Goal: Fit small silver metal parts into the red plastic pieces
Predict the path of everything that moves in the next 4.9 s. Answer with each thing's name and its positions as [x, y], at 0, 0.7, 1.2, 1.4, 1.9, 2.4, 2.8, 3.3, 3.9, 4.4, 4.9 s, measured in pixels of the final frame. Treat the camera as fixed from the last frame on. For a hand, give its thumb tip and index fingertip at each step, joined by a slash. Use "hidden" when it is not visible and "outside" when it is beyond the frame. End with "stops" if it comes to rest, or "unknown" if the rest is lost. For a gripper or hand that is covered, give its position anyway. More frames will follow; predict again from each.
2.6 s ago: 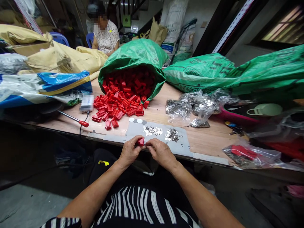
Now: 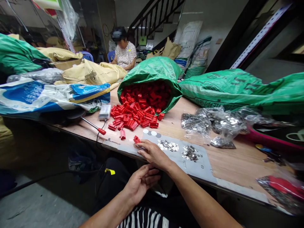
red plastic piece: [137, 140] [154, 173] [158, 173] [156, 170] [156, 168] [157, 172] [156, 170] [159, 177] [163, 184] [162, 183] [153, 168]
small yellow-handled screwdriver: hidden [164, 173] [173, 166] [177, 163] [184, 157] [169, 171] [174, 167] [172, 171] [174, 176] [172, 176] [182, 146]
left hand: [149, 166]/[152, 166] [155, 175]/[158, 164] [163, 179]/[157, 171] [160, 175]/[155, 163] [161, 174]/[156, 162] [161, 176]/[160, 163] [159, 173]/[157, 162] [162, 180]/[162, 168] [166, 187]/[167, 175] [167, 191]/[166, 177] [158, 174]/[155, 163]
right hand: [138, 151]/[134, 145] [165, 174]/[156, 168] [188, 147]/[186, 145] [186, 146]/[185, 146] [178, 155]/[178, 156] [165, 170]/[163, 171] [168, 167]/[164, 165] [163, 171]/[167, 171] [168, 179]/[170, 176] [170, 184]/[163, 177] [179, 146]/[177, 146]

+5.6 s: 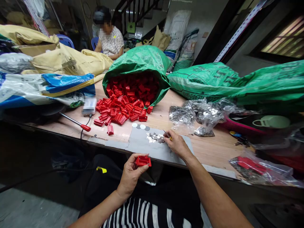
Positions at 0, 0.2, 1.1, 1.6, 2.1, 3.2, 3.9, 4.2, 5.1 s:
red plastic piece: [143, 161] [144, 162] [145, 164] [145, 164] [145, 165] [143, 156] [146, 159] [146, 160] [149, 160]
small yellow-handled screwdriver: [169, 137] [169, 137] [169, 138] [166, 138] [163, 140] [159, 155] [158, 157] [159, 160] [160, 157]
left hand: [148, 165]/[146, 156] [149, 166]/[147, 157] [151, 167]/[149, 158] [151, 167]/[148, 158] [151, 168]/[148, 158] [145, 160]/[141, 145] [146, 162]/[144, 147] [147, 162]/[145, 147] [155, 168]/[153, 154]
right hand: [165, 138]/[164, 137] [165, 138]/[163, 137] [166, 139]/[165, 139] [163, 139]/[164, 141] [161, 142]/[161, 143] [152, 156]/[151, 157] [153, 157]/[154, 159] [152, 161]/[154, 161] [149, 159]/[157, 158]

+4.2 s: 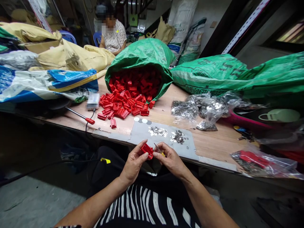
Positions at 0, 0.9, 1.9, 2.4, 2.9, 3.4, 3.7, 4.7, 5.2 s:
red plastic piece: [147, 151] [150, 151] [144, 141] [144, 140] [144, 141] [143, 141] [143, 141] stops
small yellow-handled screwdriver: [160, 151] [161, 148] [154, 145] [152, 145] [150, 145] [151, 145] [151, 145] [150, 144] [159, 146]
left hand: [148, 153]/[146, 140] [155, 158]/[154, 146] [147, 144]/[149, 136] [147, 145]/[149, 136] [146, 144]/[148, 137] [147, 144]/[148, 137] [147, 144]/[148, 136] [146, 144]/[148, 137] [151, 145]/[148, 138]
right hand: [153, 152]/[155, 152] [151, 151]/[158, 150] [154, 145]/[150, 144] [153, 145]/[150, 145] [152, 145]/[150, 146] [153, 144]/[150, 146] [153, 144]/[150, 146] [151, 144]/[149, 145] [159, 148]/[156, 147]

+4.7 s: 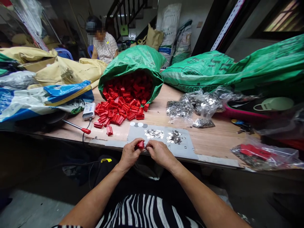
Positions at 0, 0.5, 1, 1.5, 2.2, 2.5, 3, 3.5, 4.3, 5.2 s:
red plastic piece: [141, 145] [140, 147] [144, 153] [145, 154] [142, 152] [142, 152] [146, 166] hidden hidden hidden
small yellow-handled screwdriver: [147, 148] [155, 149] [152, 152] hidden hidden hidden [168, 139] hidden hidden hidden
left hand: [144, 148]/[144, 141] [146, 149]/[143, 142] [141, 148]/[142, 150] [140, 147]/[143, 149] [141, 151]/[137, 154] [142, 151]/[138, 155] [148, 164]/[144, 165] [143, 166]/[143, 165] [140, 169]/[141, 165] [141, 167]/[142, 164]
right hand: [148, 147]/[147, 149] [156, 151]/[153, 150] [150, 156]/[144, 148] [151, 151]/[145, 150] [148, 150]/[150, 157] [147, 151]/[150, 157] [165, 139]/[164, 139] [162, 133]/[160, 131] [155, 133]/[151, 131] [156, 131]/[155, 131]

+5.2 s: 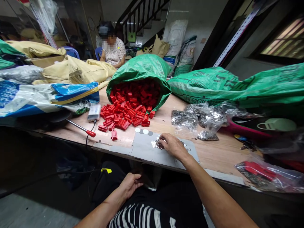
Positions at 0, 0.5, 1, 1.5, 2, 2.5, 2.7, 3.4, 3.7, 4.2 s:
red plastic piece: [114, 135] [114, 135] [114, 135] [115, 135] [132, 138] [141, 139] [143, 135] [146, 140] [147, 143] [148, 147]
small yellow-handled screwdriver: hidden hidden hidden hidden hidden [173, 141] [174, 142] [157, 145] [157, 148] [162, 153]
left hand: [142, 176]/[143, 173] [143, 165]/[141, 167] [124, 146]/[114, 135] [118, 136]/[117, 132] [132, 137]/[127, 130] [138, 138]/[138, 134] [141, 133]/[140, 128] [146, 139]/[147, 131] [148, 143]/[149, 134] [148, 148]/[149, 138]
right hand: [161, 140]/[160, 140] [164, 145]/[163, 145] [164, 141]/[158, 137] [176, 145]/[173, 140] [173, 143]/[172, 143] [172, 142]/[171, 141] [170, 142]/[169, 143] [154, 143]/[152, 145] [154, 147]/[152, 148] [158, 151]/[156, 153]

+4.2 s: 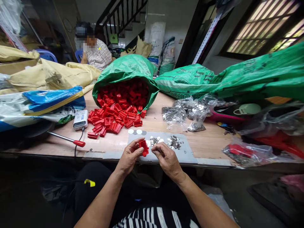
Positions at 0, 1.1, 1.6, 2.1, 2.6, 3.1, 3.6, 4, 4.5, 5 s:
red plastic piece: [143, 148] [145, 149] [148, 154] [149, 157] [152, 161] [155, 169] [157, 172] [145, 158] [141, 155] [144, 155]
small yellow-handled screwdriver: [158, 151] [176, 148] [161, 152] [162, 153] [166, 156] [166, 162] [167, 164] [160, 146] [157, 143] [159, 154]
left hand: [144, 148]/[144, 138] [148, 154]/[142, 145] [150, 158]/[147, 148] [151, 161]/[148, 151] [153, 165]/[151, 155] [158, 171]/[157, 161] [160, 178]/[155, 166] [147, 161]/[141, 152] [144, 158]/[138, 147] [144, 156]/[141, 144]
right hand: [154, 149]/[152, 151] [173, 148]/[171, 147] [155, 153]/[155, 154] [158, 154]/[154, 154] [156, 157]/[158, 158] [158, 164]/[161, 162] [163, 172]/[161, 166] [156, 147]/[154, 147] [155, 144]/[154, 144] [150, 156]/[150, 158]

